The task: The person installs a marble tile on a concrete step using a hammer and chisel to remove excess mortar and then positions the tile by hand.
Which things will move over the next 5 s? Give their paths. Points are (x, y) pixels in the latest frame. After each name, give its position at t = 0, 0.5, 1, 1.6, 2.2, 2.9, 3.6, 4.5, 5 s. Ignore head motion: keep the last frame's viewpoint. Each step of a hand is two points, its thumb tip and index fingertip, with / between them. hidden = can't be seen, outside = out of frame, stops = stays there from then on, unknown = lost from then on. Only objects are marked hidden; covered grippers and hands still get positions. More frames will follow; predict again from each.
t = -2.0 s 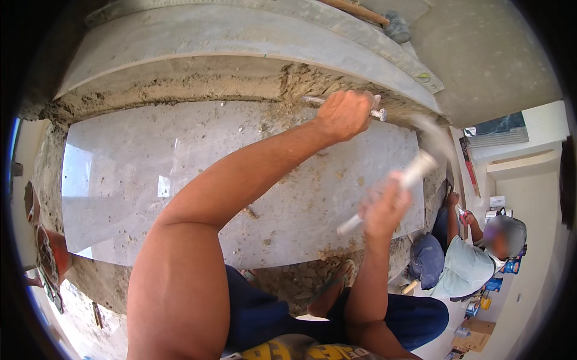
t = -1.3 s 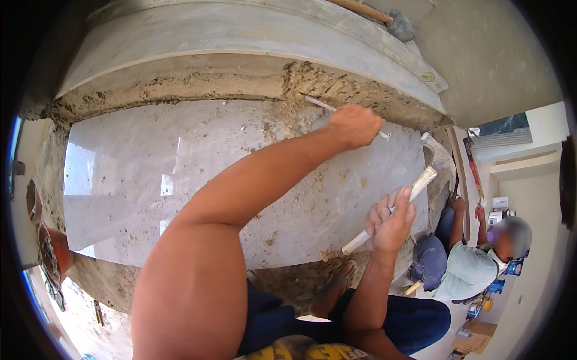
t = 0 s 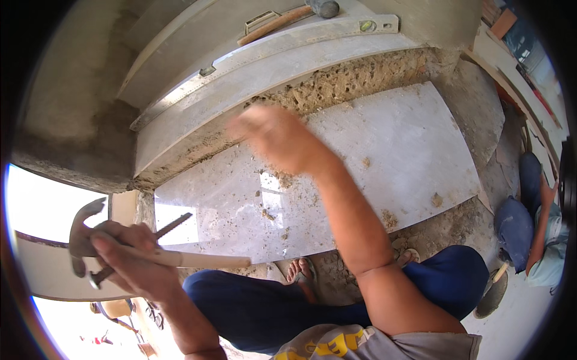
claw hammer with white handle: (140, 253) (154, 270) (144, 274) (143, 273) (152, 281) (159, 287) (179, 240) (225, 198) (238, 192)
steel rebar chisel: (142, 247) (163, 257) (154, 261) (153, 259) (163, 265) (172, 272) (184, 230) (223, 187) (234, 180)
left hand: (94, 233)/(108, 224) (117, 267)/(131, 247) (119, 271)/(130, 254) (114, 271)/(119, 244) (111, 271)/(136, 259) (144, 269)/(134, 246) (149, 201)/(165, 197) (207, 142)/(216, 158) (228, 133)/(232, 150)
right hand: (227, 124)/(251, 144) (289, 129)/(306, 110) (270, 141)/(277, 130) (271, 172)/(269, 161) (307, 145)/(309, 126) (275, 153)/(273, 133) (250, 152)/(253, 154) (254, 116)/(251, 106) (267, 59)/(264, 54)

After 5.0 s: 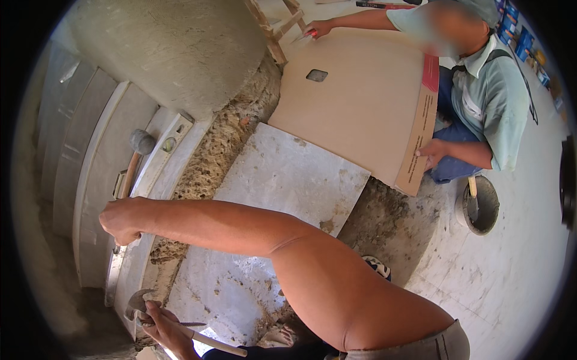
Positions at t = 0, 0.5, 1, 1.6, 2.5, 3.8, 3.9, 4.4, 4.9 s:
claw hammer with white handle: (179, 329) (182, 324) (186, 333) (155, 320) (180, 333) (248, 197) (246, 207) (223, 220) (194, 234)
steel rebar chisel: (171, 324) (176, 319) (182, 326) (178, 332) (177, 329) (213, 245) (208, 246) (187, 241) (177, 235)
left hand: (146, 301)/(158, 307) (155, 295)/(164, 299) (155, 305)/(165, 308) (157, 310)/(162, 307) (144, 319)/(150, 312) (227, 233)/(226, 239) (221, 233)/(220, 240) (188, 223)/(194, 232) (170, 218)/(180, 223)
right hand: (130, 238)/(128, 233) (133, 227)/(133, 221) (135, 223)/(138, 214) (137, 226)/(138, 221) (116, 244)/(124, 227) (252, 213)/(260, 217) (250, 225)/(258, 224) (235, 235)/(234, 233) (205, 248)/(204, 240)

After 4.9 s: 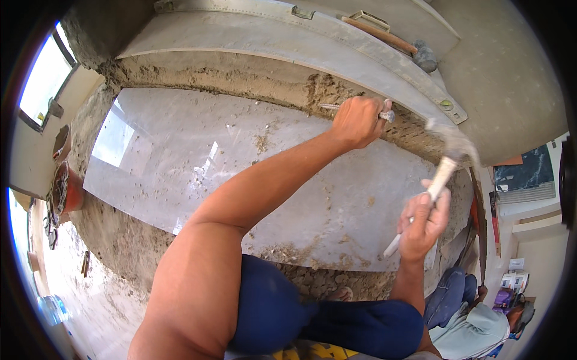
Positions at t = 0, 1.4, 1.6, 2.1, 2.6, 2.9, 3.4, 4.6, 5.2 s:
claw hammer with white handle: (440, 180) (443, 165) (437, 158) (457, 175) (411, 151) (409, 155) (422, 174) (405, 194) (405, 194)
steel rebar chisel: (356, 111) (359, 108) (354, 106) (357, 106) (355, 106) (354, 109) (355, 119) (362, 133) (363, 133)
left hand: (387, 107)/(375, 117) (383, 109)/(383, 106) (377, 109)/(378, 102) (379, 108)/(381, 102) (380, 105)/(375, 105) (381, 109)/(376, 108) (373, 127)/(373, 126) (384, 147)/(380, 144) (382, 145)/(382, 140)
right hand: (429, 193)/(424, 184) (424, 168)/(417, 167) (422, 167)/(413, 171) (439, 171)/(428, 179) (400, 162)/(395, 171) (400, 165)/(395, 174) (413, 181)/(406, 192) (395, 203)/(386, 211) (394, 200)/(386, 209)

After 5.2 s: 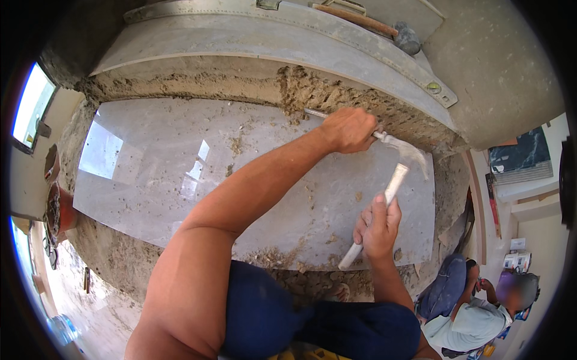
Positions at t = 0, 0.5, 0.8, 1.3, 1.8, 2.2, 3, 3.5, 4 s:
claw hammer with white handle: (393, 187) (403, 189) (401, 187) (414, 186) (416, 187) (415, 187) (391, 203) (389, 196) (399, 190)
steel rebar chisel: (345, 124) (334, 127) (322, 139) (304, 156) (315, 151) (323, 142) (345, 127) (345, 125) (347, 122)
left hand: (366, 136)/(366, 131) (363, 141)/(353, 140) (350, 156)/(331, 157) (331, 177)/(313, 174) (333, 177)/(317, 172) (347, 157)/(327, 159) (374, 139)/(357, 142) (373, 138)/(363, 139) (378, 133)/(363, 136)
right hand: (382, 195)/(374, 205) (392, 195)/(384, 203) (390, 195)/(380, 203) (402, 195)/(392, 203) (405, 196)/(392, 204) (404, 196)/(392, 203) (376, 210)/(365, 216) (375, 205)/(365, 212) (387, 200)/(375, 206)

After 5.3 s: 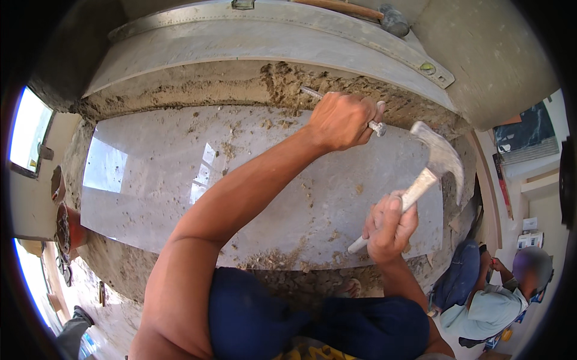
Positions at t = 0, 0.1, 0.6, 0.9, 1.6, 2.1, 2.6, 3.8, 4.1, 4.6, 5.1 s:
claw hammer with white handle: (417, 189) (406, 178) (411, 175) (406, 168) (413, 161) (424, 173) (406, 159) (406, 149) (408, 145) (402, 151) (426, 171)
steel rebar chisel: (342, 108) (342, 108) (343, 103) (342, 102) (341, 100) (341, 109) (338, 98) (336, 92) (335, 92) (334, 92) (332, 105)
left hand: (377, 109)/(358, 118) (379, 107)/(361, 116) (379, 101)/(363, 108) (378, 99)/(363, 107) (368, 103)/(367, 101) (377, 104)/(360, 114) (371, 86)/(358, 97) (369, 85)/(360, 88) (369, 82)/(358, 90) (368, 86)/(358, 90) (373, 100)/(352, 112)
right hand: (394, 200)/(384, 203) (392, 195)/(384, 198) (395, 186)/(384, 191) (399, 186)/(389, 191) (400, 177)/(390, 188) (408, 184)/(395, 191) (392, 175)/(385, 182) (394, 165)/(387, 177) (398, 162)/(391, 178) (397, 165)/(390, 180) (410, 184)/(397, 198)

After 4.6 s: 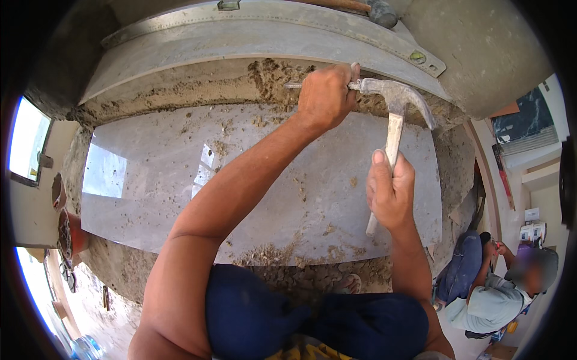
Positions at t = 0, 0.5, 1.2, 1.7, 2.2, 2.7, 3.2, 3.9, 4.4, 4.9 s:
claw hammer with white handle: (393, 140) (419, 160) (393, 151) (432, 171) (398, 147) (397, 152) (420, 157) (419, 159) (391, 145) (430, 172)
steel rebar chisel: (323, 85) (320, 98) (318, 90) (319, 85) (313, 84) (319, 83) (315, 84) (318, 83) (313, 85) (317, 81)
left hand: (357, 77)/(347, 82) (361, 91)/(340, 104) (357, 79)/(339, 92) (348, 87)/(342, 84) (353, 72)/(335, 86) (356, 72)/(337, 84) (352, 72)/(334, 85) (353, 72)/(336, 84) (342, 85)/(337, 84) (357, 71)/(334, 86)
right hand: (389, 155)/(382, 171) (402, 173)/(390, 189) (384, 167)/(377, 185) (389, 167)/(380, 181) (384, 163)/(377, 182) (390, 165)/(381, 179) (389, 163)/(379, 179) (396, 161)/(383, 176) (378, 157)/(372, 178) (406, 182)/(393, 197)

